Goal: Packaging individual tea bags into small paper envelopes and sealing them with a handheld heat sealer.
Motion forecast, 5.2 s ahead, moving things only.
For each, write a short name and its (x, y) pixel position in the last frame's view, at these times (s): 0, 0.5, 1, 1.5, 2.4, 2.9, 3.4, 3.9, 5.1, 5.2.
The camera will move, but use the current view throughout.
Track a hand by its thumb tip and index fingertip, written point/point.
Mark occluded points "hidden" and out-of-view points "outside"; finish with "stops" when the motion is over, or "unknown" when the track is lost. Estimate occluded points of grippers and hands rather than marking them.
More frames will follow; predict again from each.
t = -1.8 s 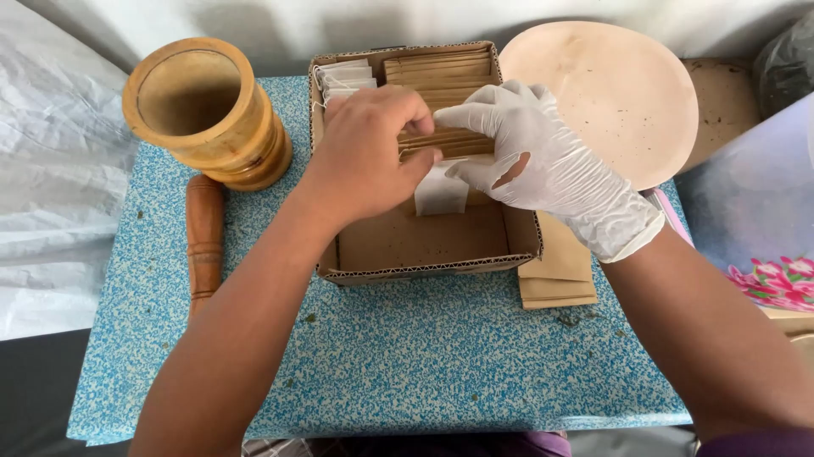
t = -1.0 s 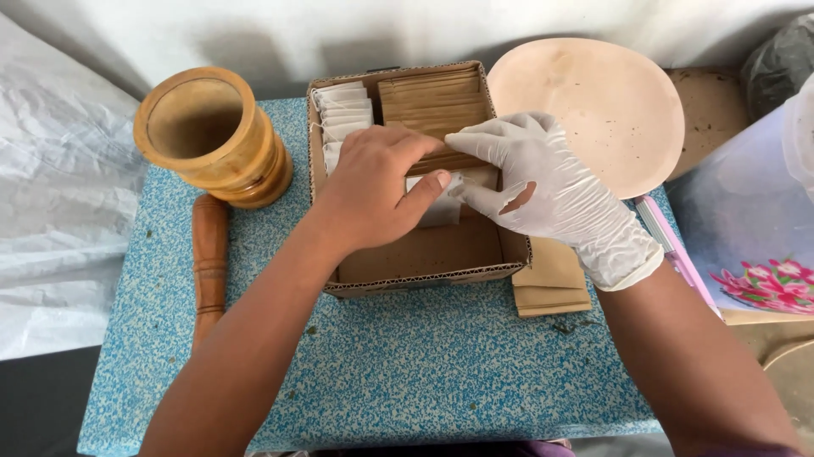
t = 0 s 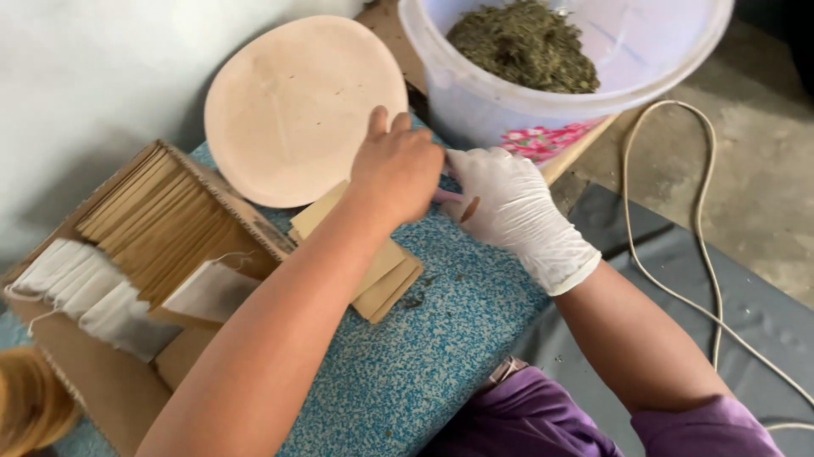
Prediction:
pink handheld heat sealer: (450, 185) (429, 179) (190, 239) (103, 312) (135, 282) (139, 287) (153, 291) (155, 287) (134, 307) (133, 307)
white tea bag: (210, 292) (210, 292) (210, 292) (210, 292) (211, 306) (165, 331) (139, 334) (164, 312) (169, 315) (170, 316)
left hand: (416, 174)/(430, 171) (405, 199)/(419, 158) (202, 296)/(111, 237) (194, 313)/(131, 289) (178, 309)/(161, 321) (127, 340)/(76, 350) (103, 334)/(37, 376) (138, 332)/(68, 359) (145, 328)/(78, 355) (147, 329)/(73, 345)
right hand: (442, 205)/(446, 163) (436, 195)/(448, 172) (250, 238)/(198, 198) (174, 282)/(113, 250) (195, 260)/(143, 230) (193, 273)/(155, 237) (202, 278)/(168, 245) (202, 268)/(172, 241) (182, 283)/(146, 261) (180, 280)/(146, 263)

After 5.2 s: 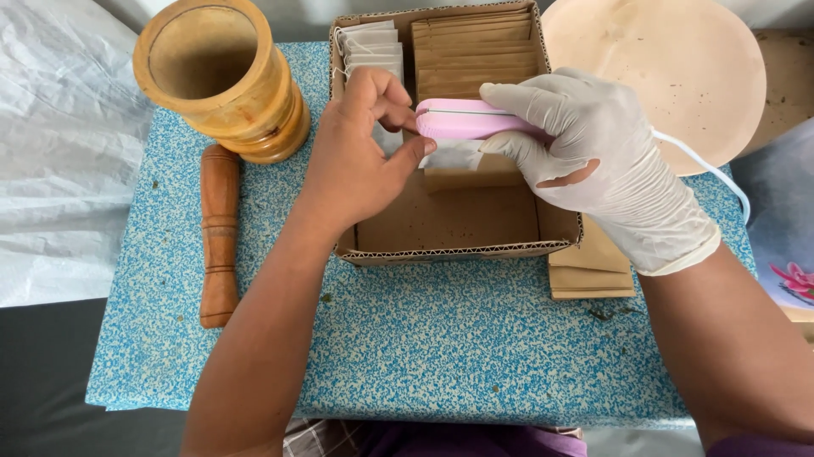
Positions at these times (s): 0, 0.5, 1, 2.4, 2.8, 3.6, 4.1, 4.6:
left hand: (431, 143)/(397, 108) (453, 169)/(434, 118) (428, 147)/(416, 94) (437, 177)/(431, 97) (437, 176)/(433, 99) (435, 142)/(422, 137) stops
right hand: (489, 128)/(489, 92) (490, 125)/(480, 99) (482, 129)/(476, 94) (506, 115)/(503, 81) (505, 118)/(504, 82) (488, 137)/(488, 90) (496, 131)/(486, 93) (497, 132)/(487, 89)

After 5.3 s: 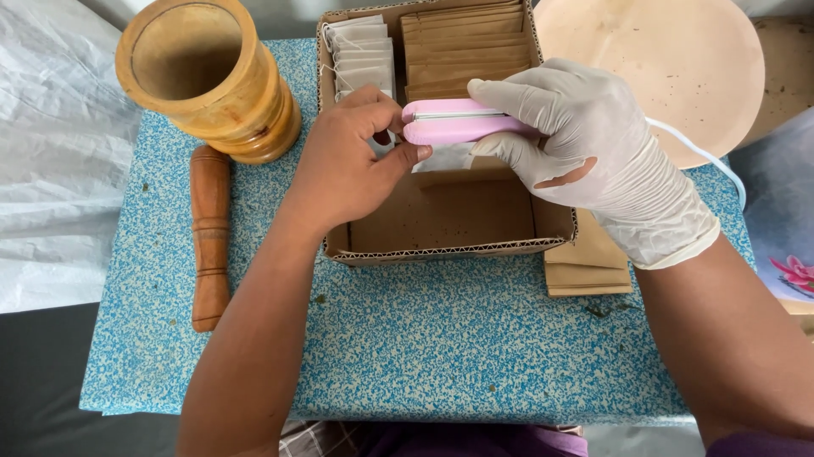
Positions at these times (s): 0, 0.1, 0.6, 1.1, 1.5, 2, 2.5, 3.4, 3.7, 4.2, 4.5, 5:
white tea bag: (444, 152) (444, 153) (452, 158) (458, 165) (448, 159) stops
left hand: (427, 142)/(412, 140) (428, 143)/(413, 138) (445, 158)/(429, 118) (462, 140)/(442, 123) (452, 137)/(437, 133) (449, 134)/(432, 139) (448, 128)/(432, 129) (446, 129)/(437, 119) (446, 129)/(436, 121) (445, 127)/(434, 128) stops
right hand: (485, 124)/(478, 88) (482, 128)/(478, 89) (492, 128)/(475, 101) (492, 128)/(489, 90) (479, 123)/(478, 103) (448, 152)/(463, 42) (455, 137)/(442, 60) (469, 164)/(426, 95) (476, 157)/(423, 97) (435, 173)/(423, 90) (438, 191)/(427, 91) (456, 146)/(434, 93)

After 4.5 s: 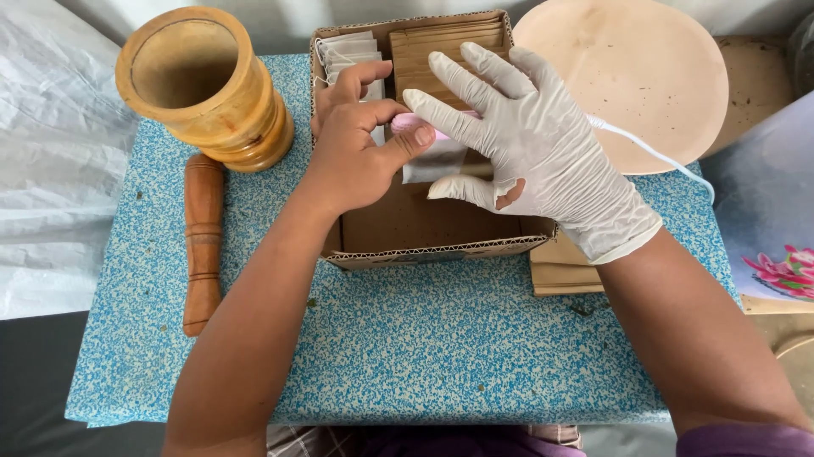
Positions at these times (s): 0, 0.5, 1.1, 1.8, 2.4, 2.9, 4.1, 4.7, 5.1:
left hand: (433, 133)/(424, 133) (431, 131)/(428, 134) (427, 125)/(415, 146) (427, 120)/(419, 147) (427, 125)/(421, 132) (413, 103)/(417, 142) (418, 112)/(414, 134) stops
right hand: (426, 193)/(414, 97) (443, 151)/(421, 100) (422, 171)/(417, 89) (424, 171)/(419, 87) (449, 134)/(419, 88) (497, 136)/(434, 86) (434, 163)/(421, 101) (431, 166)/(422, 101) (437, 160)/(421, 99)

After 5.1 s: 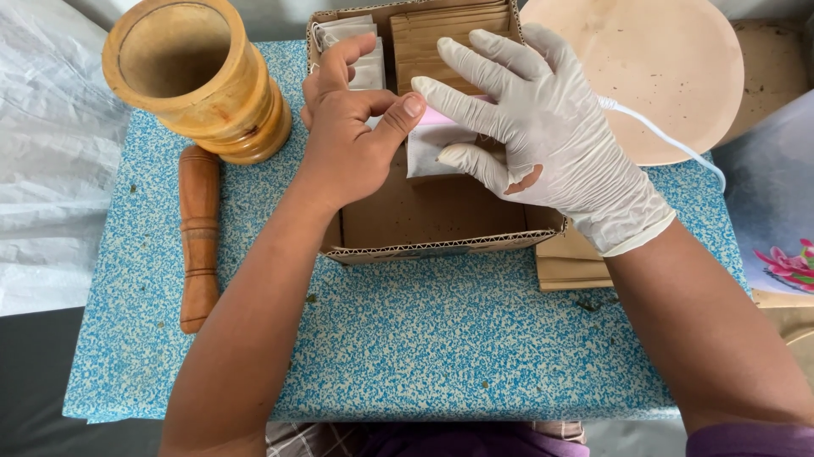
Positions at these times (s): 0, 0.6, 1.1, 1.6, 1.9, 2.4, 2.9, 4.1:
right hand: (440, 152)/(424, 87) (448, 134)/(427, 94) (444, 142)/(426, 94) (442, 143)/(426, 88) (443, 145)/(427, 91) (437, 153)/(425, 86) (429, 160)/(423, 84) (427, 161)/(425, 83)

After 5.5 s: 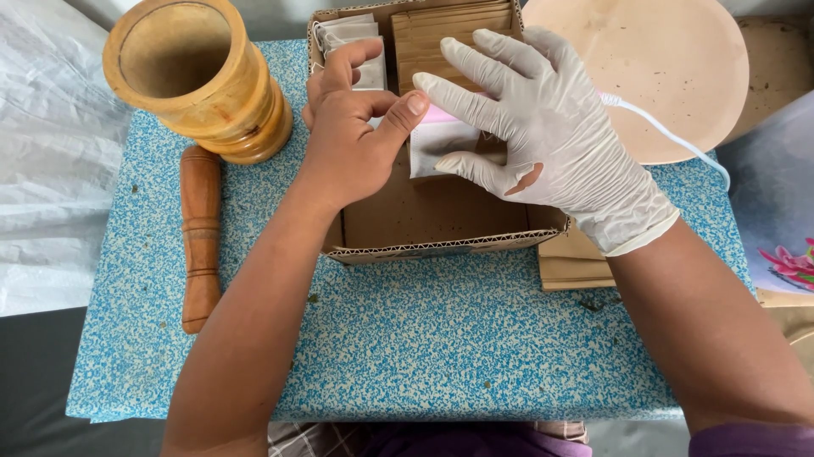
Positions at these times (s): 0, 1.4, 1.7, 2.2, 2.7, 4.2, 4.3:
white tea bag: (439, 147) (439, 148) (439, 148) (439, 149) (437, 149) (463, 225) hidden
left hand: (423, 101)/(421, 127) (425, 102)/(423, 126) (424, 102)/(422, 126) (424, 102)/(422, 125) (425, 102)/(423, 129) (430, 104)/(427, 126) (442, 125)/(428, 96)
right hand: (428, 159)/(425, 82) (428, 161)/(425, 83) (427, 162)/(424, 83) (429, 162)/(424, 83) (443, 139)/(430, 69) (467, 104)/(452, 79) (464, 107)/(452, 78)

